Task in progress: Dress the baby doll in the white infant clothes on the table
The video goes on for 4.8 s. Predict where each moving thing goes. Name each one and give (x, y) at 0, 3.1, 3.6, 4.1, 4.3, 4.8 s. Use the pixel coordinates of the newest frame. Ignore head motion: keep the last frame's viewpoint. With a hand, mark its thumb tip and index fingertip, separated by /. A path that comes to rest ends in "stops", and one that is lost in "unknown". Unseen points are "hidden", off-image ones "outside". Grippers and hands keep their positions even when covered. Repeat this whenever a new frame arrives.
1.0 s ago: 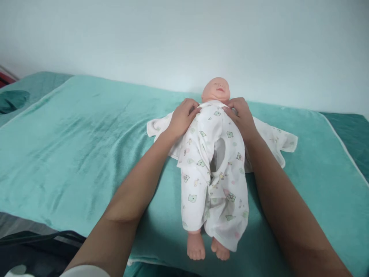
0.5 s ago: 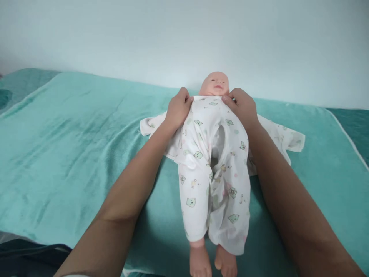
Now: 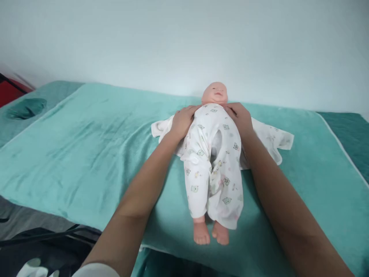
left hand: (194, 115)/(202, 108) (195, 127)/(195, 129) (196, 123)/(199, 129) (190, 125)/(194, 126) stops
right hand: (226, 109)/(222, 110) (228, 130)/(226, 130) (233, 126)/(233, 132) (229, 128)/(232, 132) (230, 128)/(232, 132) (234, 125)/(230, 123)

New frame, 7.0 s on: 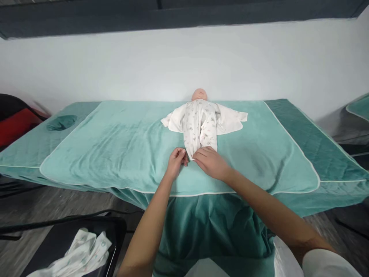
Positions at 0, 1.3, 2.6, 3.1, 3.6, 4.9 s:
left hand: (186, 151)/(185, 155) (186, 153)/(186, 150) (200, 161)/(200, 159) (185, 151)/(187, 152) (193, 136)/(194, 132) (184, 137)/(186, 141)
right hand: (195, 159)/(194, 161) (210, 160)/(212, 154) (215, 148)/(217, 152) (215, 132)/(212, 131) (213, 134)/(211, 135) (225, 135)/(220, 136)

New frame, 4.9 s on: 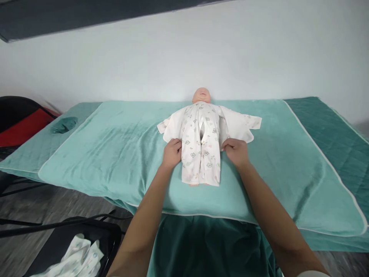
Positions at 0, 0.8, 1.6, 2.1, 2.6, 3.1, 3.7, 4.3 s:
white printed baby shirt: (230, 124) (212, 119) (203, 118) (201, 123) (201, 125) stops
left hand: (181, 146)/(183, 151) (167, 139)/(169, 136) (175, 123)/(174, 128) (192, 99)/(194, 104) (195, 101)/(199, 104) (197, 100)/(198, 103) (199, 100)/(204, 103) (199, 106)/(203, 101)
right hand: (230, 147)/(224, 148) (221, 118)/(223, 117) (201, 106)/(206, 106) (207, 103)/(207, 105) (206, 101)/(204, 100) (202, 103)/(201, 102) (201, 107)/(201, 105) (201, 107)/(201, 104)

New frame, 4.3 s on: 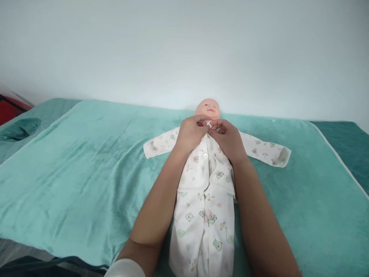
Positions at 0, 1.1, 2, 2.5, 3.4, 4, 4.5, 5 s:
left hand: (207, 128)/(212, 121) (205, 126)/(206, 129) (202, 126)/(209, 125) (201, 126)/(211, 125) (201, 125)/(209, 124) (198, 128)/(204, 126) (205, 132)/(203, 137) (207, 135)/(204, 139)
right hand: (210, 131)/(210, 126) (215, 128)/(210, 126) (214, 128)/(210, 126) (217, 129)/(210, 129) (218, 130)/(208, 128) (208, 138)/(218, 140) (216, 138)/(218, 144) (208, 133)/(212, 137)

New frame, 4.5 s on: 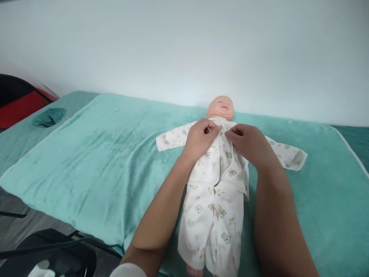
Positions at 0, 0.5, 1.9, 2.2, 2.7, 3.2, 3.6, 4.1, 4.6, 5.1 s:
left hand: (218, 128)/(216, 133) (221, 130)/(217, 134) (222, 132)/(217, 133) (222, 132)/(220, 131) (218, 134)/(219, 130) (218, 129)/(215, 134) (219, 134)/(217, 137) (218, 134)/(216, 138) (216, 137)/(217, 141) (218, 133)/(218, 135)
right hand: (229, 135)/(231, 141) (222, 129)/(225, 133) (219, 138)/(219, 131) (218, 139)/(218, 130) (223, 138)/(220, 129) (223, 136)/(222, 128) (224, 136)/(222, 128) (223, 140)/(223, 132) (223, 142)/(221, 132) (220, 138)/(218, 129)

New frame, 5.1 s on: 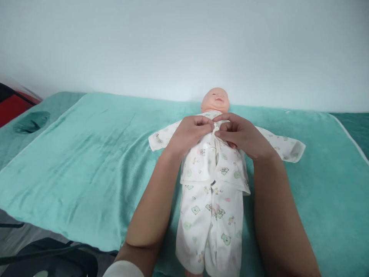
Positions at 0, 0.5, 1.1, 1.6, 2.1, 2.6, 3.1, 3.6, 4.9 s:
left hand: (213, 128)/(214, 130) (213, 130)/(214, 124) (210, 129)/(218, 126) (203, 144)/(210, 144) (213, 155)/(212, 156) (213, 153)/(210, 153) (213, 154)/(213, 154) (213, 154)/(212, 153) (212, 153)/(211, 151)
right hand: (216, 134)/(214, 124) (216, 133)/(213, 123) (220, 126)/(217, 122) (211, 155)/(224, 157) (217, 162)/(222, 163) (220, 156)/(224, 162) (223, 155)/(225, 159) (222, 156)/(221, 158) (214, 161)/(217, 155)

